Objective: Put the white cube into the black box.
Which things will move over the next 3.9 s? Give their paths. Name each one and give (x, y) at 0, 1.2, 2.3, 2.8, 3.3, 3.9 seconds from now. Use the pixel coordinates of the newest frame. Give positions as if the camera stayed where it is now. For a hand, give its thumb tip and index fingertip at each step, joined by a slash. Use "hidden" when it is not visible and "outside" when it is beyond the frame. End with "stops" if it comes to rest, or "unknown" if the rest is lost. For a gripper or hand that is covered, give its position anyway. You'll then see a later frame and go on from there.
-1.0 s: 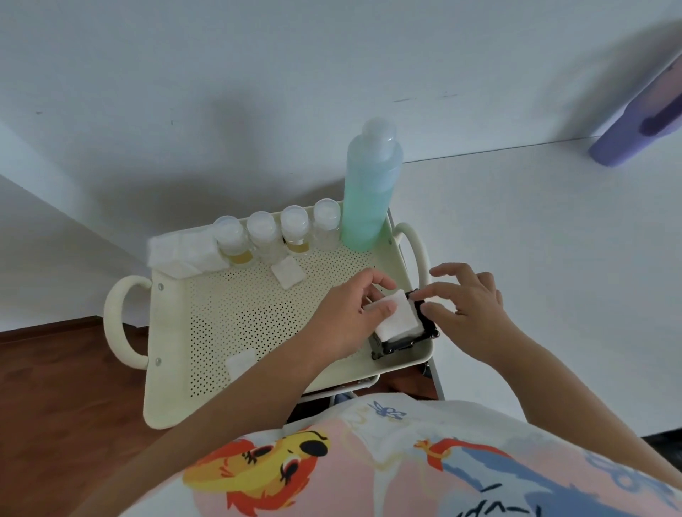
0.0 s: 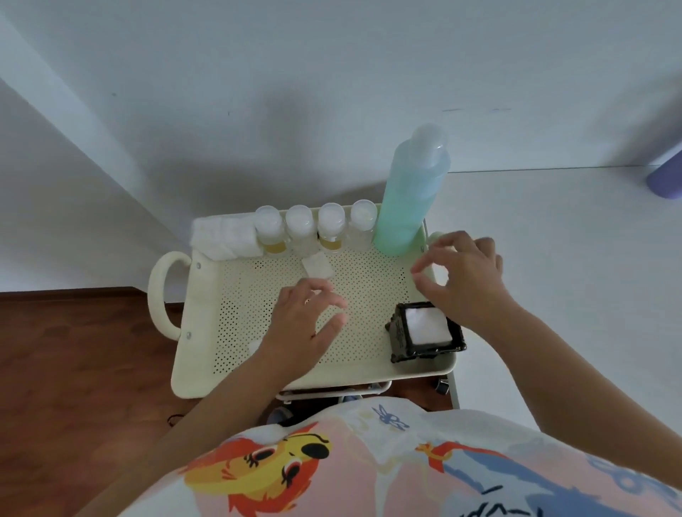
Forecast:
white square cotton pad: (255, 348) (258, 333) (391, 302) (435, 323) stops
white square cotton pad: (318, 265) (321, 297) (428, 329) hidden hidden hidden
left hand: (342, 313)/(344, 305) (260, 336)/(248, 326) (382, 303)/(385, 288) (433, 317)/(432, 301) (427, 325)/(418, 313) (362, 326)/(360, 305)
right hand: (414, 276)/(411, 273) (328, 285)/(323, 282) (439, 315)/(438, 324) (447, 307)/(443, 307) (436, 321)/(447, 308) (446, 309)/(442, 299)

